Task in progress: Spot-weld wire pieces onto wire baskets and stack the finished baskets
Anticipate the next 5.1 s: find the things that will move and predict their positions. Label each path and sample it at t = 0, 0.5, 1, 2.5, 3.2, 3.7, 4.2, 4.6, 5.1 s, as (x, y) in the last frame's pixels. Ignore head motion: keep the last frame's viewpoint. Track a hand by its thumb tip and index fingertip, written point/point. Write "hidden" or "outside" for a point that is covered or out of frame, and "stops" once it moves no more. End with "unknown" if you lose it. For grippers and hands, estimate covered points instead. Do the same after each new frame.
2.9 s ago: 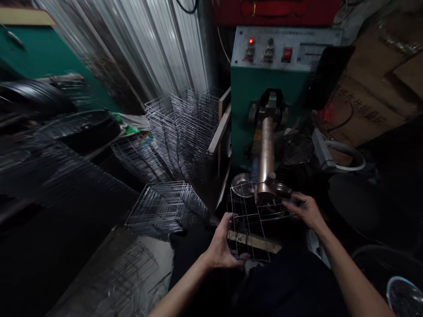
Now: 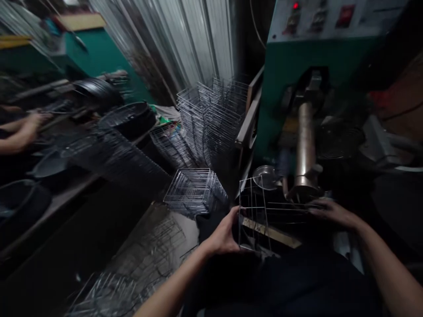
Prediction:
wire basket frame: (272, 216) (272, 212) (283, 212) (291, 211) (293, 216) (289, 215) (286, 218) (281, 207) (283, 205)
left hand: (250, 253)/(245, 208) (257, 261)/(251, 208) (261, 249)/(257, 210) (268, 241)/(262, 204) (272, 246)/(267, 207) (274, 257)/(268, 203) (274, 253)/(264, 211) (271, 241)/(261, 206) (274, 236)/(263, 201)

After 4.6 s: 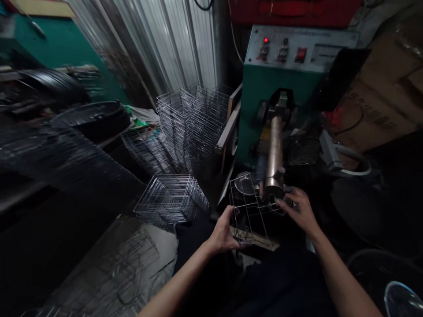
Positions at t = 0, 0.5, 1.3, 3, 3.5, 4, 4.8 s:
wire basket frame: (256, 210) (259, 207) (259, 203) outside (267, 316) (266, 287) (267, 301)
left hand: (247, 244)/(239, 210) (250, 238)/(241, 205) (250, 233)/(244, 202) unknown

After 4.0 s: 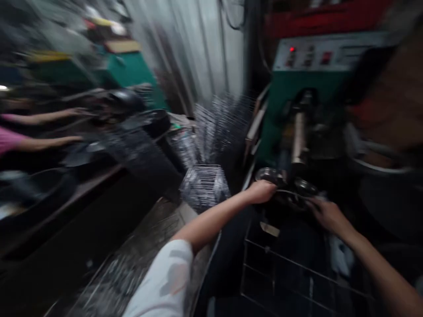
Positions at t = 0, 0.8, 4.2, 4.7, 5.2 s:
wire basket frame: (291, 251) (293, 258) (272, 233) (267, 235) (282, 245)
left hand: (274, 193)/(275, 196) (274, 187)/(275, 190) (254, 301)/(256, 268) (250, 296)/(242, 254) (242, 272)/(241, 239)
right hand: (311, 206)/(303, 204) (306, 195)/(304, 198) unknown

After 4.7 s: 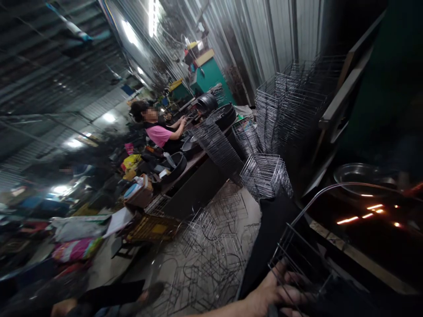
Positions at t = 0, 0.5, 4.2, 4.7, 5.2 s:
wire basket frame: (340, 255) (371, 285) (343, 209) (344, 204) (351, 208)
left hand: (302, 312)/(297, 259) (294, 278)/(298, 241) (320, 255)/(317, 211) (319, 251)/(318, 210) (324, 235)/(310, 199)

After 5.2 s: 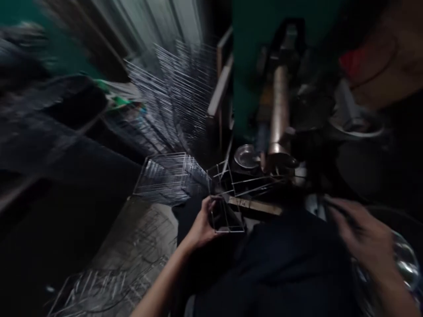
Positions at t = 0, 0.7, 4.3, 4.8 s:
wire basket frame: (243, 195) (247, 194) (232, 186) (234, 189)
left hand: (231, 231)/(217, 199) (233, 230)/(220, 196) (207, 258)/(202, 187) (210, 248)/(193, 187)
right hand: (327, 213)/(318, 203) (278, 188)/(265, 185) unknown

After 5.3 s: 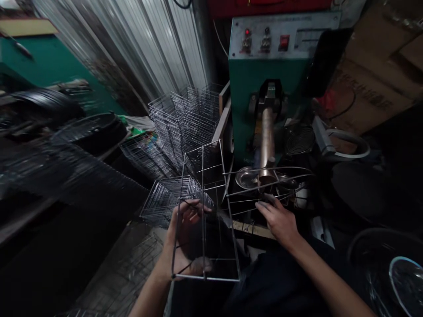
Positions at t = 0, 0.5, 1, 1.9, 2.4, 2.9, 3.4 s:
wire basket frame: (228, 210) (223, 204) (222, 204) (225, 182) (232, 183) (228, 176) (230, 172)
right hand: (270, 211)/(255, 204) (271, 208)/(257, 203) (271, 205)/(257, 201) (272, 201)/(257, 196) unknown

